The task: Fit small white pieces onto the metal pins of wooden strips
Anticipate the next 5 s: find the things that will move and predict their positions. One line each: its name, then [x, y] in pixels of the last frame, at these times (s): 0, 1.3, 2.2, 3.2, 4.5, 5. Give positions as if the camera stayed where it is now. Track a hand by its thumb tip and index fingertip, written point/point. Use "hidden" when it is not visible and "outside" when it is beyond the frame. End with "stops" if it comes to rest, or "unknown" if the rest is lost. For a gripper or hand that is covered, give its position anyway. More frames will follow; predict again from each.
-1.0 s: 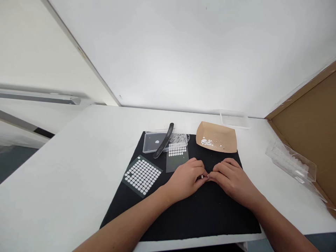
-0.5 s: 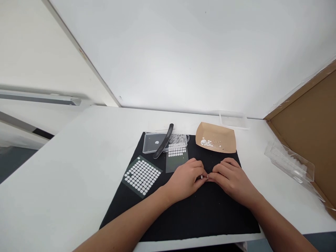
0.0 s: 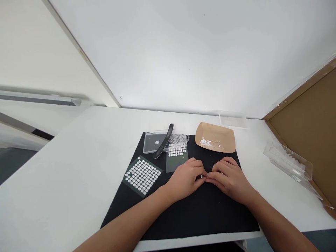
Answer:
left hand: [205, 177]/[206, 179] [204, 178]/[205, 179] [182, 155]/[179, 158] [179, 148]/[178, 153] [212, 180]/[215, 183] [214, 181]/[215, 170]
right hand: [208, 177]/[209, 177] [209, 174]/[211, 176] [227, 164]/[227, 170] [222, 165]/[225, 170] [217, 183]/[216, 182] [222, 173]/[221, 174]

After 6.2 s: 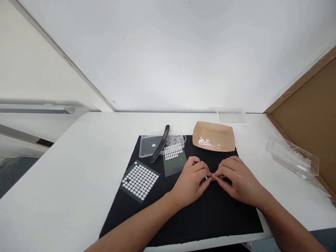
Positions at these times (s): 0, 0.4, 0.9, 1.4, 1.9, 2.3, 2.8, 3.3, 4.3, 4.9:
left hand: [212, 177]/[213, 179] [212, 177]/[212, 179] [211, 176]/[212, 179] [212, 177]/[212, 179] [210, 177]/[211, 180] [212, 182]/[213, 167] [176, 155]/[171, 157] [176, 155]/[171, 163] [174, 152]/[174, 154] [203, 177]/[203, 179]
right hand: [218, 175]/[218, 179] [217, 175]/[217, 179] [215, 174]/[216, 178] [214, 179]/[218, 181] [212, 174]/[218, 179] [213, 175]/[217, 179] [212, 176]/[216, 177] [215, 173]/[217, 176] [215, 174]/[217, 176] [212, 180]/[209, 174]

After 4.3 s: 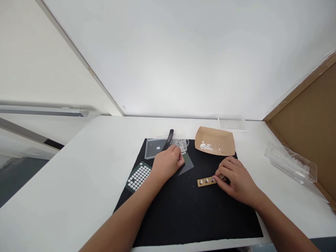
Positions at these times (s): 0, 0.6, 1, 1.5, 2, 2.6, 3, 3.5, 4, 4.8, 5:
left hand: [178, 155]/[177, 157] [205, 178]/[205, 180] [207, 180]/[206, 182] [211, 183]/[212, 186] [211, 179]/[214, 178] [218, 181]/[220, 176] [217, 179]/[219, 177] stops
right hand: [216, 176]/[218, 178] [213, 180]/[210, 174] [213, 179]/[212, 180] [216, 184]/[217, 186] [224, 178]/[224, 180] [226, 175]/[227, 179] [226, 175]/[227, 179] [224, 176]/[225, 180] [224, 174]/[224, 178] [222, 176]/[222, 179] [222, 176]/[222, 179]

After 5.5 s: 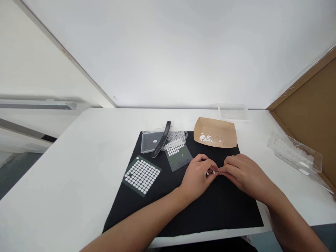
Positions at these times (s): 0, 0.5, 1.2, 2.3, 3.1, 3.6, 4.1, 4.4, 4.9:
left hand: [217, 172]/[217, 172] [216, 173]/[217, 172] [215, 172]/[217, 172] [215, 171]/[217, 172] [216, 174]/[217, 171] [217, 176]/[215, 172] [180, 141]/[179, 144] [178, 149]/[174, 152] [178, 151]/[177, 153]

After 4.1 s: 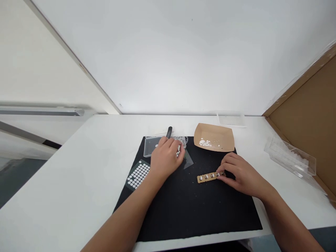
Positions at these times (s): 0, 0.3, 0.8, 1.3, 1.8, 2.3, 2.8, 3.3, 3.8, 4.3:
left hand: [181, 145]/[180, 148] [179, 153]/[176, 156] [179, 155]/[178, 157] [178, 153]/[176, 160] [180, 148]/[180, 153] [205, 166]/[205, 170] [210, 172]/[209, 176] [212, 173]/[214, 175] [213, 175]/[214, 170] [214, 183]/[214, 171]
right hand: [219, 176]/[218, 175] [220, 176]/[219, 175] [220, 176]/[218, 175] [219, 176]/[218, 176] [220, 176]/[219, 176] [217, 174]/[215, 167] [216, 174]/[214, 173] [220, 175]/[218, 176] [227, 172]/[227, 175] [230, 171]/[235, 178]

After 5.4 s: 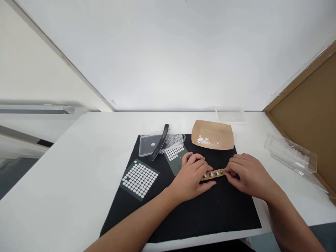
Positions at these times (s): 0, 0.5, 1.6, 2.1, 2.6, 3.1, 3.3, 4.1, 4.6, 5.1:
left hand: [215, 183]/[213, 172] [222, 175]/[223, 175] [224, 173]/[221, 176] [222, 172]/[221, 176] [222, 173]/[221, 175] [221, 172]/[220, 176] [220, 172]/[221, 176] [221, 179]/[215, 176] [216, 178]/[213, 176] [215, 180]/[213, 176]
right hand: [228, 170]/[231, 175] [228, 171]/[230, 176] [231, 169]/[231, 176] [226, 171]/[230, 177] [226, 175]/[229, 175] [225, 173]/[227, 175] [225, 173]/[227, 175] [222, 174]/[222, 173] stops

